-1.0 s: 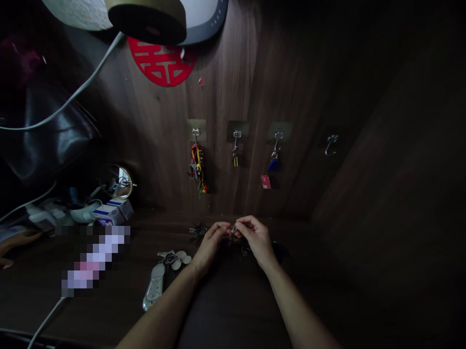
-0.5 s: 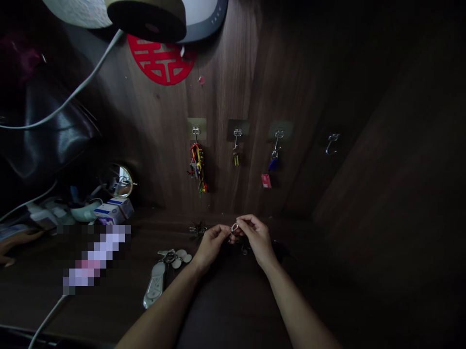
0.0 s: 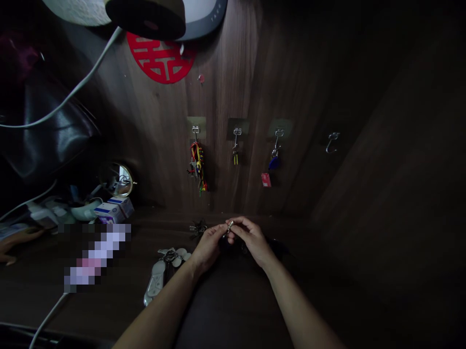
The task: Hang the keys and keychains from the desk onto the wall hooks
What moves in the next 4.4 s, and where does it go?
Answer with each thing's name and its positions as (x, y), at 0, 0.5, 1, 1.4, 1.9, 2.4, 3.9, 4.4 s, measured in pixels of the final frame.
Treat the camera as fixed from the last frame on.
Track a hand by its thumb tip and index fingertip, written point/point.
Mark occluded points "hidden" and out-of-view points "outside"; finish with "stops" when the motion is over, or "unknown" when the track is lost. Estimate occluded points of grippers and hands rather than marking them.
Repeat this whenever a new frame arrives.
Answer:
keychain with blue fob: (229, 229) (237, 227) (267, 194) (278, 164) (272, 165) stops
left hand: (229, 225)/(233, 232) (237, 236)/(238, 229) (235, 232)/(235, 232) (236, 234)/(236, 234) (235, 234)/(236, 234) (231, 231)/(230, 231) (230, 235)/(233, 228) (230, 229)/(230, 232)
right hand: (232, 226)/(229, 224) (246, 214)/(246, 215) (270, 182)/(271, 184) (283, 149)/(284, 151) (272, 159)/(277, 161) (267, 190)/(272, 187) (239, 230)/(241, 222) (236, 227)/(235, 224)

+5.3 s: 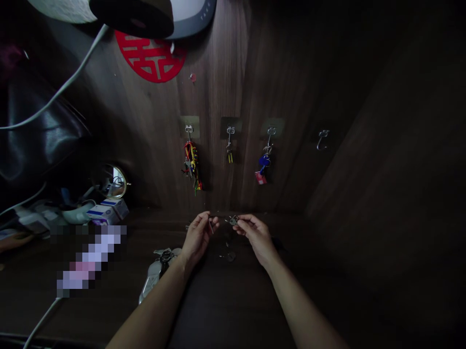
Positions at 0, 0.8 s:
left hand: (209, 214)/(208, 214) (230, 231)/(232, 224)

